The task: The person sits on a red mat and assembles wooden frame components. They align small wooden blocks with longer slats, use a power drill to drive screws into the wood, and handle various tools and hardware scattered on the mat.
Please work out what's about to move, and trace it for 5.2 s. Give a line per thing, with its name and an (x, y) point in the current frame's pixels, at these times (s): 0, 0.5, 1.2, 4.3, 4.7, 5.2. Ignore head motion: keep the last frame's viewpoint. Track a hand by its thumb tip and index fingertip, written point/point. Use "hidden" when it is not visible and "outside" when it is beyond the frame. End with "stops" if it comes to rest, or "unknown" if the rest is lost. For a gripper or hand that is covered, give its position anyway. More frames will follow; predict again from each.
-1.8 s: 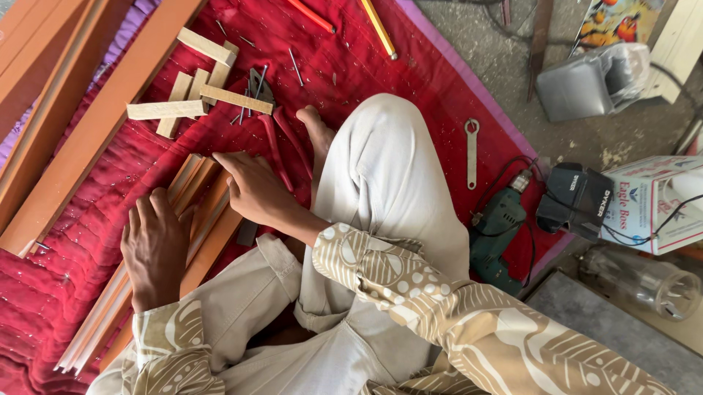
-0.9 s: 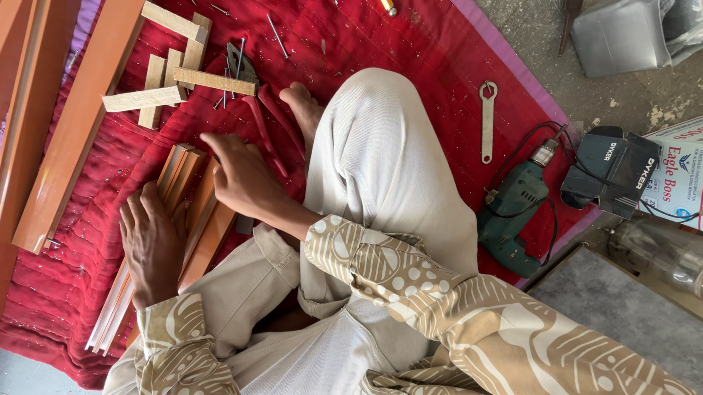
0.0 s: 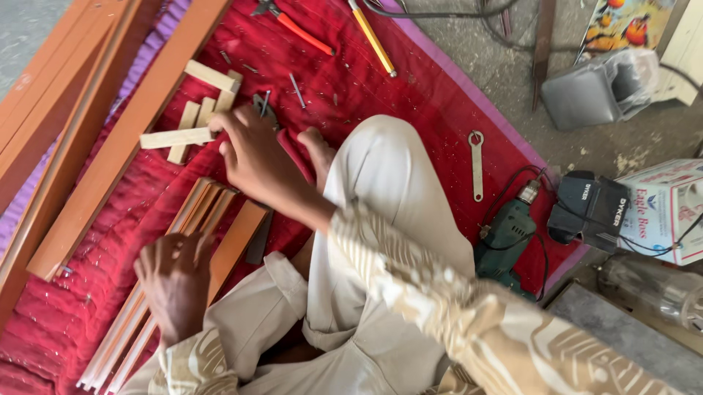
short orange aluminium profile: (165, 302) (165, 312) (156, 340) hidden (155, 352) (166, 335)
small wooden block: (246, 126) (251, 127) (240, 247) hidden (249, 268) (236, 280)
left hand: (209, 239)/(195, 235) (219, 236)/(206, 229) (229, 275)/(190, 267) (246, 246)/(241, 222) (245, 274)/(234, 261) (258, 269)/(218, 256)
right hand: (235, 145)/(220, 121) (268, 138)/(256, 116) (248, 257)/(238, 237) (267, 218)/(249, 236) (255, 244)/(225, 254) (239, 256)/(219, 263)

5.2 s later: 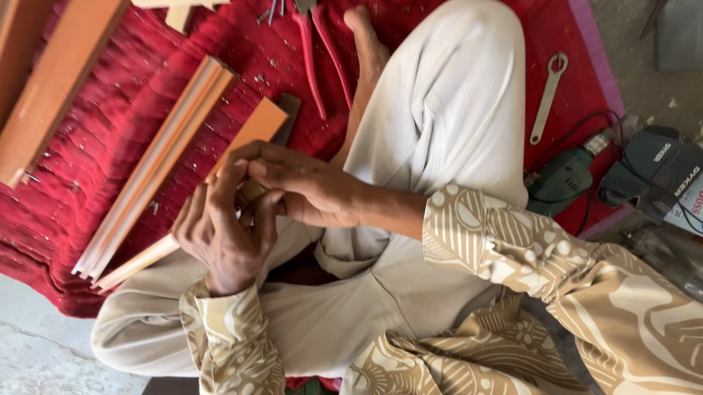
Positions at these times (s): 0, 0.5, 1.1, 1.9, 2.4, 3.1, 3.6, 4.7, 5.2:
short orange aluminium profile: (170, 244) (172, 237) (186, 241) (181, 251) (178, 247) (169, 259) (168, 260) (168, 181) (162, 184)
short orange aluminium profile: (244, 143) (244, 143) (244, 143) (244, 143) (244, 143) (244, 143) (244, 143) (244, 143) (242, 175)
small wooden block: (252, 192) (244, 182) (255, 206) (257, 209) (259, 211) (243, 243) (246, 246) hidden hidden
left hand: (279, 183)/(232, 160) (258, 180)/(215, 167) (295, 204)/(249, 188) (266, 204)/(260, 202) (252, 217)/(243, 198) (250, 214)/(222, 214) (251, 215)/(224, 222) (223, 140)/(194, 138) (260, 165)/(236, 133)
right hand: (257, 164)/(231, 168) (258, 153)/(217, 163) (280, 188)/(236, 208) (266, 199)/(241, 218) (285, 190)/(233, 211) (267, 211)/(236, 243) (272, 214)/(226, 245) (284, 35)/(286, 48) unknown

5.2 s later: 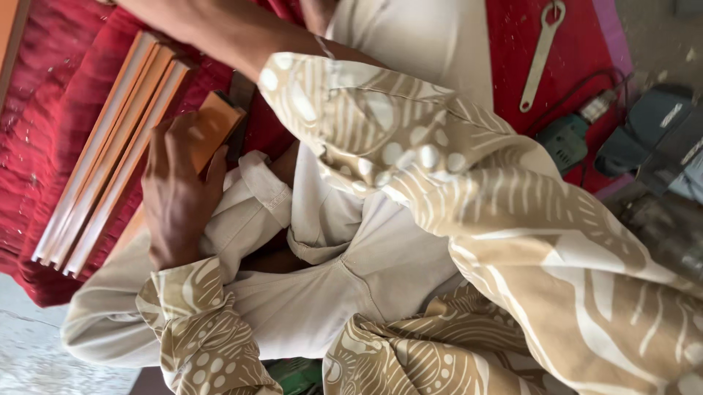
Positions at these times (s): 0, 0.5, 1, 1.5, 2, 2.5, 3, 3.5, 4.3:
short orange aluminium profile: (181, 170) (127, 215) (113, 234) (115, 236) (112, 245) (119, 243) (114, 248) (118, 245) (111, 253)
small wooden block: hidden hidden (198, 131) (185, 143) (178, 171) (197, 163) (190, 174) (175, 184) (188, 182)
left hand: (221, 148)/(187, 116) (174, 160)/(143, 157) (161, 174)/(137, 175) (177, 182)/(146, 174) (197, 179)/(147, 194) (212, 179)/(170, 186) (207, 175)/(163, 157) (210, 166)/(183, 160) (187, 180)/(159, 180)

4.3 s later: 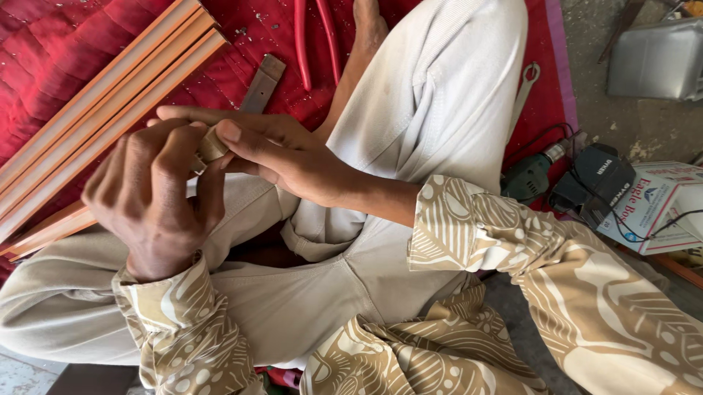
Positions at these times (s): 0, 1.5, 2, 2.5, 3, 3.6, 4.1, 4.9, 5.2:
short orange aluminium profile: (108, 137) (108, 137) (108, 137) (90, 149) (98, 130) (140, 97) (161, 82) (182, 61) (202, 58)
short orange aluminium profile: (104, 208) (109, 198) (119, 193) (138, 137) (147, 129) (193, 94) (194, 90) (206, 74) (219, 68)
short orange aluminium profile: (90, 90) (90, 90) (90, 90) (90, 90) (92, 98) (127, 68) (138, 61) (148, 40) (167, 38)
short orange aluminium profile: (100, 112) (100, 112) (100, 112) (100, 112) (100, 113) (139, 80) (152, 71) (166, 51) (185, 49)
left hand: (218, 140)/(191, 132) (220, 150)/(172, 146) (209, 140)/(176, 132) (191, 108)/(163, 74) (163, 135)/(95, 70) (177, 155)/(96, 111) (187, 140)/(108, 111) (201, 123)/(138, 107) (225, 116)/(151, 89)
right hand: (234, 128)/(187, 120) (241, 95)/(182, 120) (253, 72)/(196, 97) (346, 0)/(292, 23) outside outside outside (387, 80)/(364, 50) (538, 139)/(574, 128)

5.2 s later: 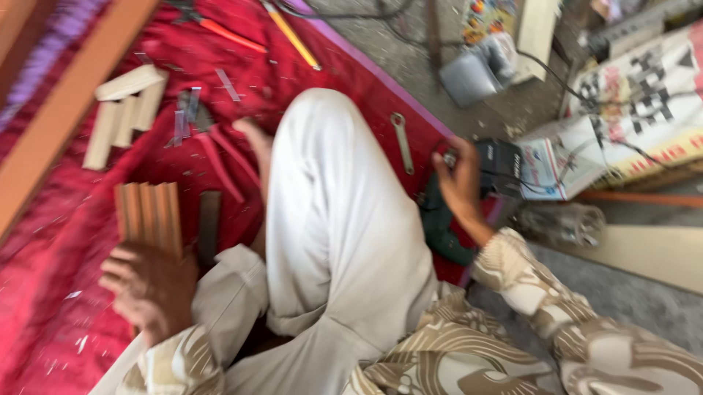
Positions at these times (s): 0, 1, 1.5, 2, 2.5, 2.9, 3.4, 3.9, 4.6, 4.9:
short orange aluminium profile: (156, 219) (172, 261) stops
short orange aluminium profile: (170, 219) (184, 257) stops
short orange aluminium profile: (125, 217) (152, 270) stops
short orange aluminium profile: (141, 218) (161, 265) stops
blue power drill: hidden hidden hidden outside (231, 43) (281, 133) (269, 227) (227, 252) (231, 242) (224, 242)
left hand: (191, 256)/(123, 262) (199, 284)/(113, 271) (196, 287)/(131, 273) (210, 267)/(136, 259) (285, 130)/(231, 122) (262, 208)/(215, 144) (146, 268)/(174, 180) (164, 264)/(172, 197) (189, 242)/(189, 185) (181, 247)/(185, 188)
right hand: (431, 157)/(449, 139) outside unknown

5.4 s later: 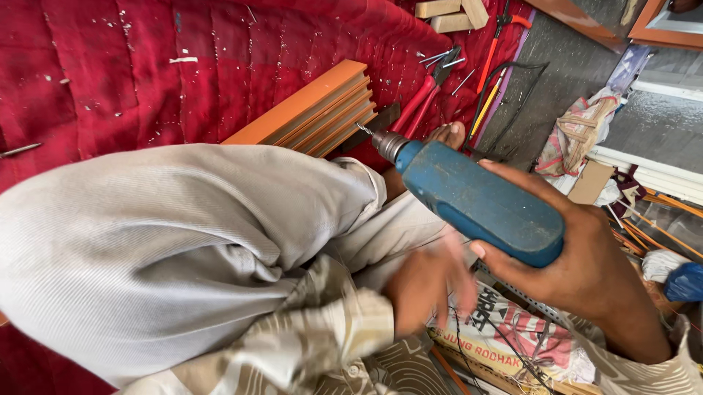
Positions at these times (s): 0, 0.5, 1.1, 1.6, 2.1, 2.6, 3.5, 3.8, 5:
blue power drill: (475, 200) (478, 186) (488, 189) (488, 189) (489, 191) (483, 194) (484, 183) (488, 201) (487, 184)
left hand: (476, 315)/(532, 253) (574, 257)/(554, 152) (574, 253)/(549, 157) (576, 246)/(550, 156) (574, 251)/(553, 155) (574, 255)/(543, 171) (575, 237)/(541, 160) (593, 267)/(562, 178) (574, 247)/(549, 166)
right hand: (478, 251)/(489, 168) (515, 257)/(523, 202) (520, 262)/(532, 210) (519, 255)/(529, 200) (516, 265)/(530, 206) (519, 257)/(532, 207) (522, 246)/(532, 197) (531, 270)/(544, 206) (524, 251)/(538, 198)

